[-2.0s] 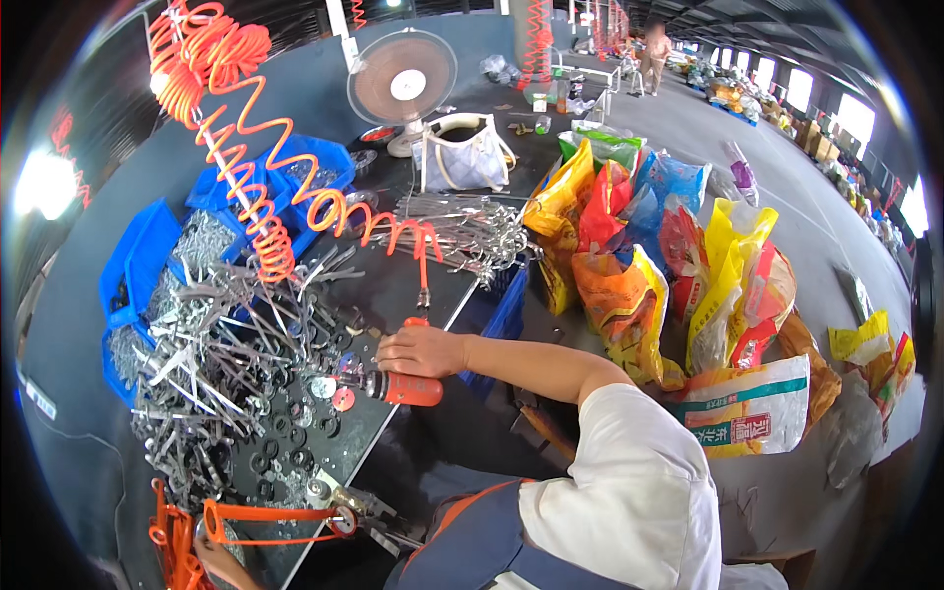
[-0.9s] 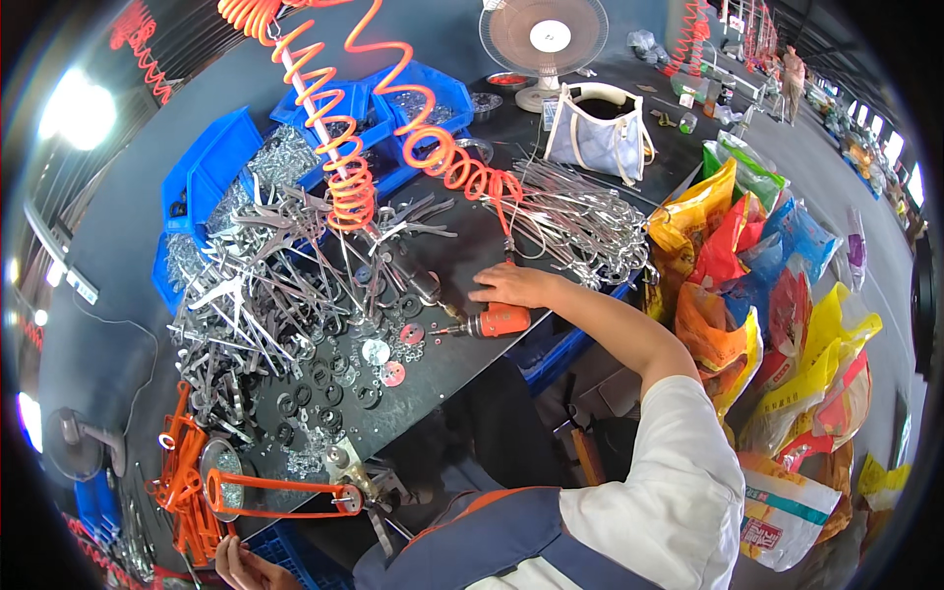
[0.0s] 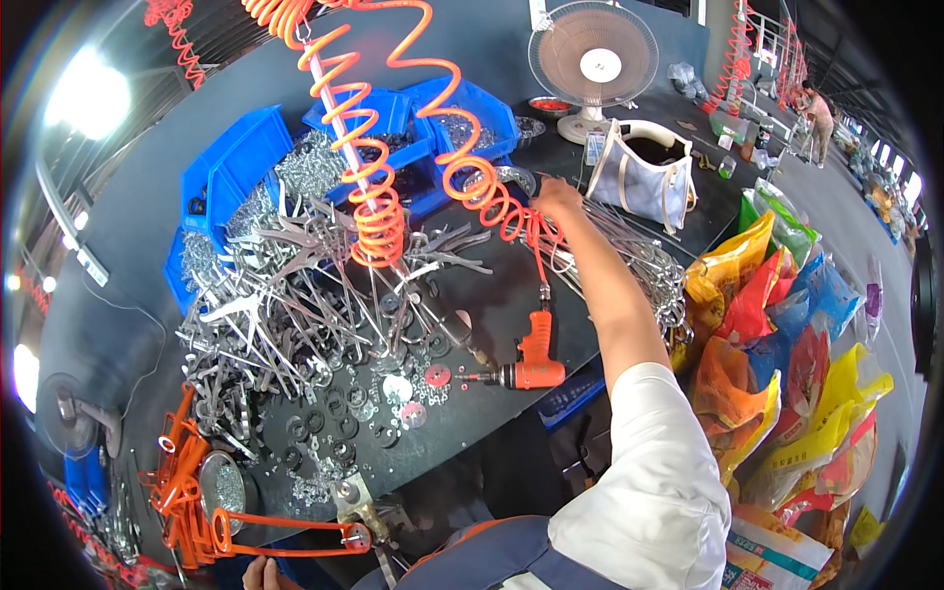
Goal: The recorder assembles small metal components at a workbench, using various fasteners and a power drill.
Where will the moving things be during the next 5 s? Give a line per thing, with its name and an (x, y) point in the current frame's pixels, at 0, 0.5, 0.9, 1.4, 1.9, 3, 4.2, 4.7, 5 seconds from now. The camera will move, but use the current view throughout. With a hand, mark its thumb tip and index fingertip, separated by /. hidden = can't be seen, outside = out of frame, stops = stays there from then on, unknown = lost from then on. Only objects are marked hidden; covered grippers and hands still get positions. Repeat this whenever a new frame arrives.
orange pneumatic drill: (535, 372) (535, 372) (535, 372) (535, 372) (535, 372) (535, 368) (533, 472) (507, 525) (518, 535)
black smartphone: (516, 178) (523, 178) (581, 69) (543, 106) (509, 141) hidden (487, 198) stops
left hand: (266, 569)/(270, 559) (256, 563)/(258, 555) (242, 571)/(245, 559) (278, 578)/(282, 566) (288, 556)/(287, 549) outside/(254, 588) (241, 483)/(236, 475) (217, 453)/(221, 459) (219, 474)/(216, 460)
right hand: (540, 194)/(544, 181) (520, 180)/(539, 162) (630, 65)/(619, 25) outside (526, 109)/(515, 94) (532, 326)/(515, 317) (567, 452)/(561, 430) (502, 559)/(486, 528) (513, 574)/(492, 544)

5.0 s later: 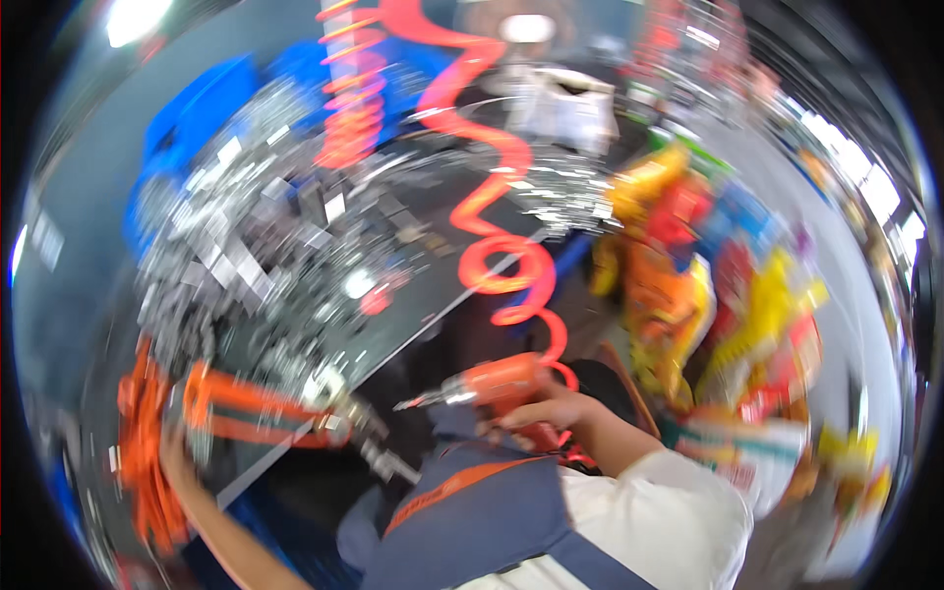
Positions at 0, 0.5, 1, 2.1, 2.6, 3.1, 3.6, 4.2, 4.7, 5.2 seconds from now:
orange pneumatic drill: (501, 383) (474, 361) (452, 386) (393, 361) (356, 372) (314, 384) (419, 344) (372, 333) (386, 327) (386, 327)
orange caulking gun frame with metal handle: (265, 412) (265, 412) (265, 412) (281, 396) (323, 393) (300, 394) (298, 391) (274, 424) (295, 423) (328, 446)
left hand: (182, 422)/(178, 408) (242, 457)/(247, 451) (324, 447)/(328, 443) (369, 434)/(359, 425) (374, 439)/(367, 426) (372, 437)/(362, 423) (343, 465)/(330, 456) (344, 453)/(309, 424) (357, 443)/(338, 410) (367, 442)/(339, 413)
right hand: (508, 425)/(477, 401) (490, 403)/(453, 387) (458, 435)/(428, 420) (415, 398)/(391, 384) (383, 392)/(377, 392) (360, 382)/(349, 392) (441, 384)/(405, 363) (381, 322)/(379, 311) (378, 403)/(388, 387) (390, 479)/(375, 469)

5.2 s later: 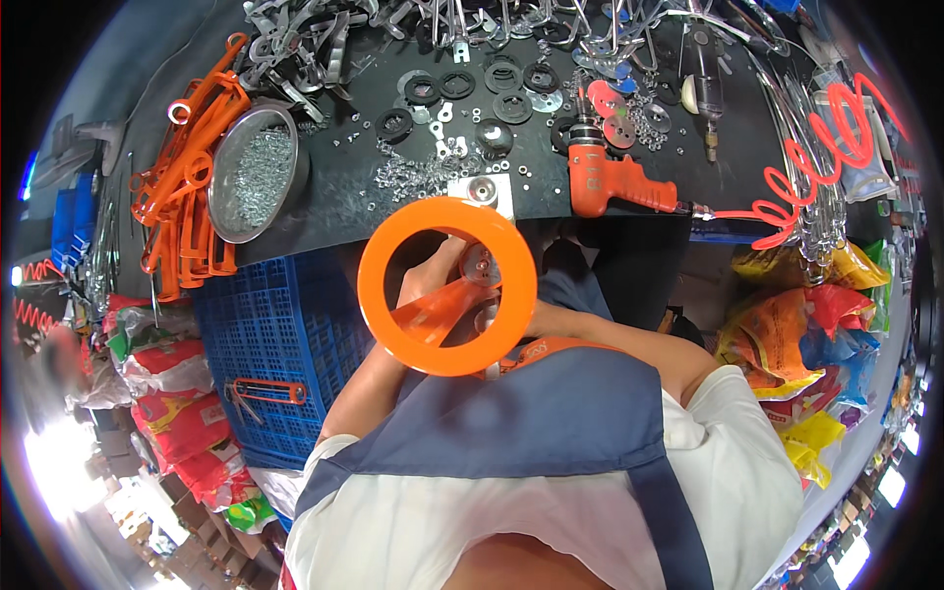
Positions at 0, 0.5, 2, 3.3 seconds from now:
orange pneumatic drill: (594, 174) (594, 174) (594, 174) (715, 153)
orange caulking gun frame with metal handle: (454, 292) (434, 242) (463, 167) (576, 219)
left hand: (492, 291)/(481, 238) (471, 289)/(450, 241) (502, 284)/(496, 280) (504, 292)/(510, 277)
right hand: (486, 340)/(467, 301) (560, 294)/(555, 258) (482, 256)/(478, 252) (681, 205)/(665, 160)

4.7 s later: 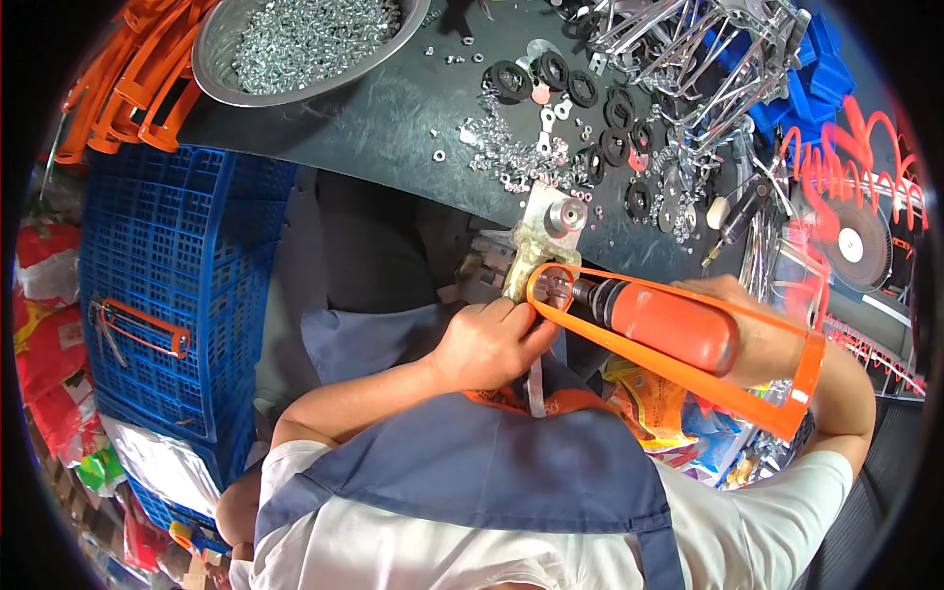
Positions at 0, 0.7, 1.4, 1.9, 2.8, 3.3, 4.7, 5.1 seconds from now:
orange pneumatic drill: (671, 324) (669, 314) (684, 317) (716, 385) (672, 398) (647, 421) (679, 263) (691, 279)
orange caulking gun frame with metal handle: (679, 347) (694, 350) (680, 316) (695, 313) (695, 313) (695, 313) (683, 314) (451, 581)
left hand: (532, 340)/(540, 326) (527, 330)/(549, 316) (517, 305)/(532, 299) (447, 282)/(452, 269) (491, 331)/(507, 333) (492, 327)/(508, 327) (589, 311)/(587, 238) (118, 540)/(199, 414)
right hand: (667, 386)/(634, 325) (669, 355)/(621, 315) (663, 369)/(657, 364) (684, 417)/(669, 373) (635, 429)/(614, 398) (615, 441)/(604, 430) (691, 282)/(696, 266) (576, 371)/(567, 356)

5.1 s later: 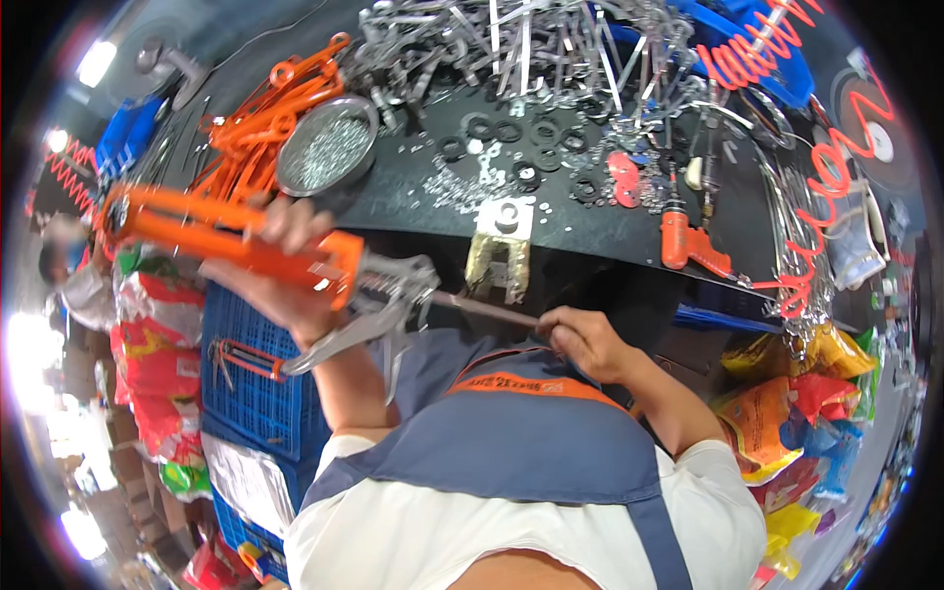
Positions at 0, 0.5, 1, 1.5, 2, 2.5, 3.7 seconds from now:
orange caulking gun frame with metal handle: (273, 254) (396, 242) (487, 195) (472, 185) (468, 201) (472, 199) (492, 192)
black pneumatic screwdriver: (711, 162) (711, 162) (711, 162) (711, 162) (711, 162) (728, 144) (726, 54)
small round metal disc: hidden hidden (549, 183) (495, 196) (455, 207) (458, 194) (500, 170)
left hand: (198, 280)/(253, 202) (474, 251)/(476, 235) (503, 231)/(506, 219) (500, 222)/(495, 207) (486, 229)/(491, 219) (494, 218)/(496, 214) (510, 215)/(514, 213)
right hand: (553, 339)/(547, 330) (527, 231)/(535, 210) (533, 190)/(534, 160) (490, 201)/(481, 167) (709, 136)/(726, 132) (709, 147)/(712, 131) (674, 29)/(688, 12)

